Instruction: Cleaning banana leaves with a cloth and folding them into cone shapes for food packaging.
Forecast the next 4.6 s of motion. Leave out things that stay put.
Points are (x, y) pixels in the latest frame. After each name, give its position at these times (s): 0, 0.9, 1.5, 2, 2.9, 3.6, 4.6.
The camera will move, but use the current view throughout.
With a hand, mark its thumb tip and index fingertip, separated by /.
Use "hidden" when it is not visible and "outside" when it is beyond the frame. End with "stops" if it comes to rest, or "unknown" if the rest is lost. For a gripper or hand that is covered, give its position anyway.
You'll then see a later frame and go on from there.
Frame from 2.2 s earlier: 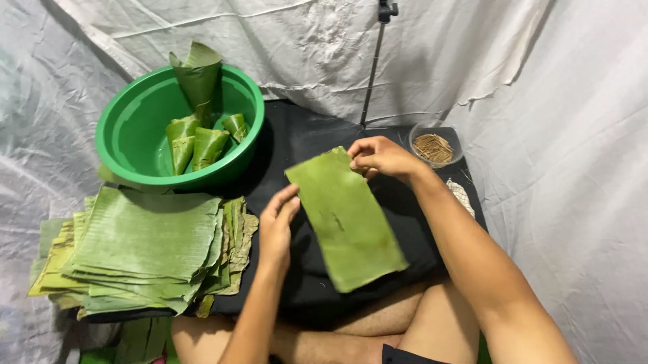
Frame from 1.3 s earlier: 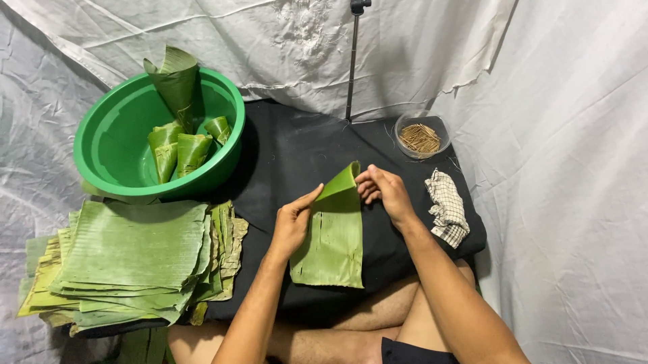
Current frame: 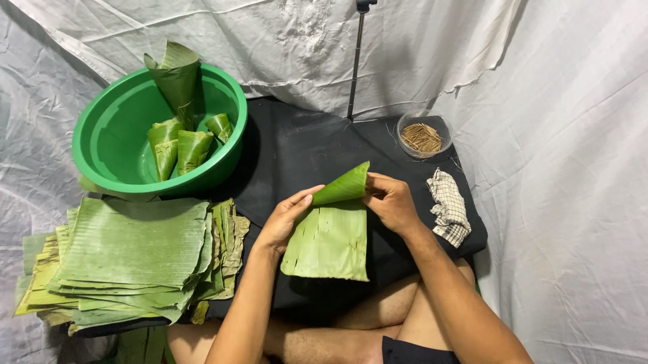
light green banana leaf: (330, 222) (348, 218) (354, 185) (358, 191) (347, 201) (351, 219) (373, 198)
left hand: (312, 197)/(319, 185) (324, 209)/(326, 193) (338, 211)/(330, 199) (350, 229)/(353, 212) (346, 201)/(344, 196) (361, 239)/(352, 229) (383, 206)/(375, 202)
right hand: (358, 194)/(356, 191) (366, 192)/(358, 180) (340, 213)/(355, 185) (360, 207)/(358, 189) (349, 225)/(342, 216) (346, 255)/(343, 215) (392, 222)/(389, 195)

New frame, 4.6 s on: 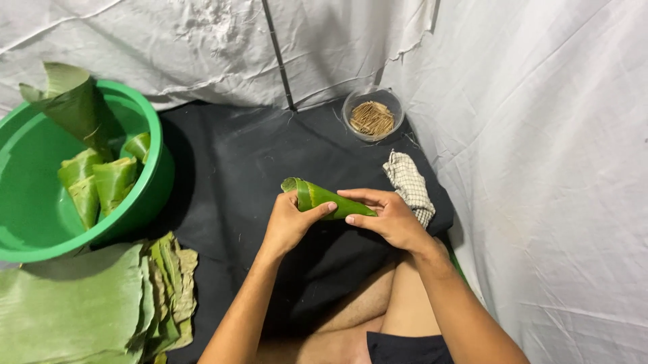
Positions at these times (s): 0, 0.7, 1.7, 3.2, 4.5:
light green banana leaf: (324, 200) (344, 164) (315, 171) (269, 212) (271, 215)
wooden toothpick: hidden hidden (344, 135) (294, 218) (292, 218)
left hand: (335, 208)/(327, 203) (352, 166)/(345, 167) (329, 184)/(318, 176) (290, 223)/(278, 213) (277, 217)/(280, 221)
right hand: (347, 223)/(342, 193) (379, 125)/(374, 121) (348, 138)/(345, 132) (295, 219)/(294, 214) (297, 215)/(292, 214)

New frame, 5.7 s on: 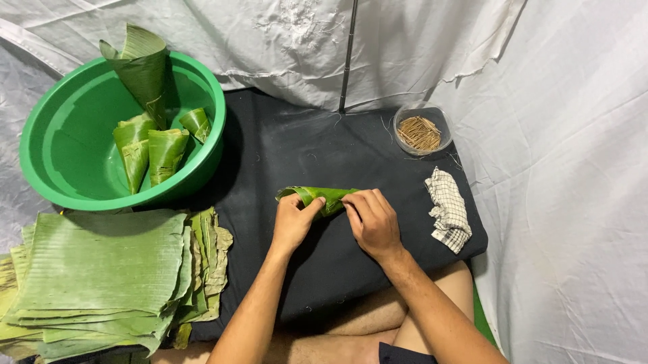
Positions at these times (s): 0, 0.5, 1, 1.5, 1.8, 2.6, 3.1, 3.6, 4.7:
light green banana leaf: (318, 198) (320, 199) (318, 197) (323, 194) (323, 179) (325, 168) stops
left hand: (324, 200)/(324, 204) (326, 203)/(327, 206) (336, 207)/(329, 201) (328, 200)/(321, 188) (320, 192)/(285, 166) (324, 192)/(315, 174) (326, 192)/(318, 177) (324, 192)/(315, 175) (331, 199)/(319, 180)
right hand: (345, 201)/(342, 200) (346, 201)/(341, 201) (347, 197)/(349, 192) (361, 205)/(358, 190) (362, 198)/(363, 182) (339, 192)/(340, 182) (341, 194)/(342, 185) (342, 191)/(345, 181) (339, 192)/(344, 179)

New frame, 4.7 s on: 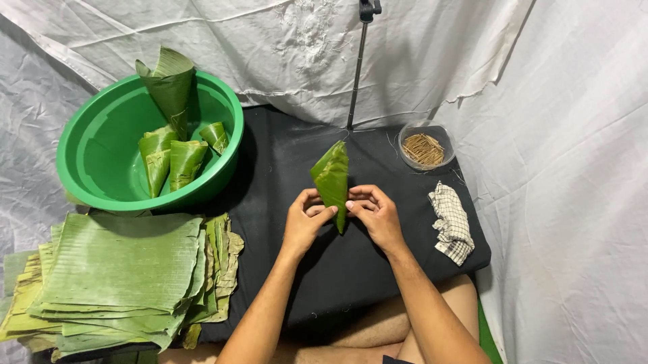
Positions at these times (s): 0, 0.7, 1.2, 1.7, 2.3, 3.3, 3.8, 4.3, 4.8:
light green banana leaf: (333, 182) (331, 183) (332, 183) (328, 186) (327, 186) (329, 188) (331, 192) (334, 189) (330, 195)
left hand: (338, 209)/(326, 192) (339, 211)/(332, 195) (341, 210)/(333, 197) (335, 206)/(327, 191) (336, 208)/(327, 185) (312, 187)/(287, 181) (308, 190)/(309, 197) (330, 207)/(315, 186) (318, 195)/(304, 181)
right hand: (346, 204)/(350, 192) (346, 206)/(348, 193) (347, 206)/(349, 194) (351, 204)/(354, 185) (349, 205)/(345, 198) (360, 198)/(360, 181) (366, 192)/(363, 185) (373, 190)/(370, 179) (366, 193)/(364, 186)

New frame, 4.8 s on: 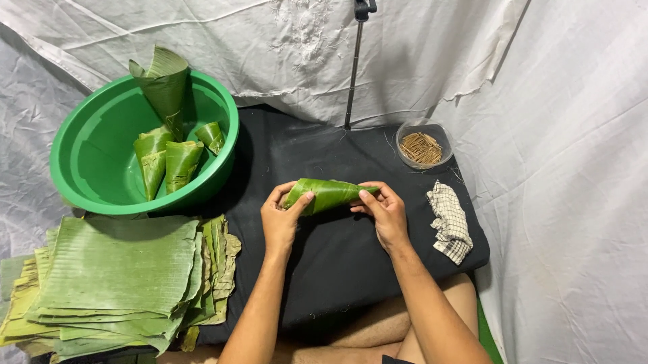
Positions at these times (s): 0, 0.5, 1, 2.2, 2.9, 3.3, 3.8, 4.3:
light green banana leaf: (326, 195) (326, 194) (330, 192) (331, 193) (322, 184) (318, 186) (333, 190) (335, 178)
left hand: (315, 195)/(300, 181) (316, 196)/(301, 181) (322, 201)/(307, 181) (329, 215)/(286, 182) (324, 205)/(302, 183) (317, 198)/(300, 180) (329, 205)/(317, 187) (338, 212)/(328, 192)
right hand: (362, 192)/(360, 185) (363, 191)/(362, 185) (373, 188)/(369, 179) (373, 188)/(367, 192) (360, 193)/(358, 202) (341, 210)/(339, 220) (343, 209)/(345, 210) (349, 203)/(347, 197)

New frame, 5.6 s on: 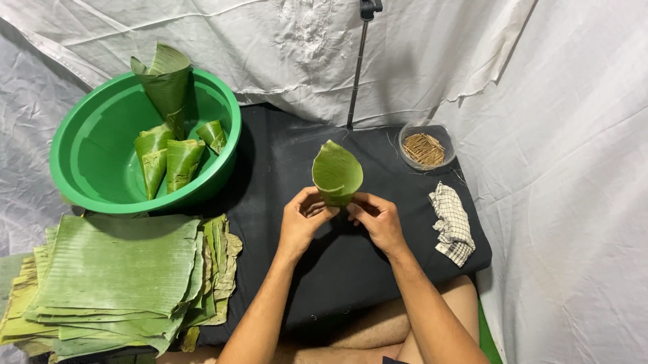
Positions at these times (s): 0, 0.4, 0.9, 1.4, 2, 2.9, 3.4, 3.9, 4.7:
light green banana leaf: (337, 179) (335, 179) (327, 188) (224, 178) (108, 78) (135, 97) (138, 81) (150, 91) (132, 101)
large dark green leaf cone: (165, 85) (165, 85) (165, 85) (165, 85) (165, 85) (165, 85) (174, 69) (174, 74) (168, 88)
left hand: (343, 213)/(331, 191) (338, 210)/(330, 193) (334, 217)/(322, 199) (235, 212)/(216, 191) (122, 106)/(93, 92) (164, 134)/(131, 127) (161, 101)/(136, 93) (167, 119)/(144, 106) (149, 148)/(134, 142)
right hand: (348, 207)/(347, 203) (349, 207)/(349, 205) (343, 207)/(342, 200) (246, 205)/(245, 199) (136, 108)/(137, 83) (160, 112)/(189, 111) (180, 100)/(201, 96) (183, 106)/(193, 114) (199, 139)/(202, 137)

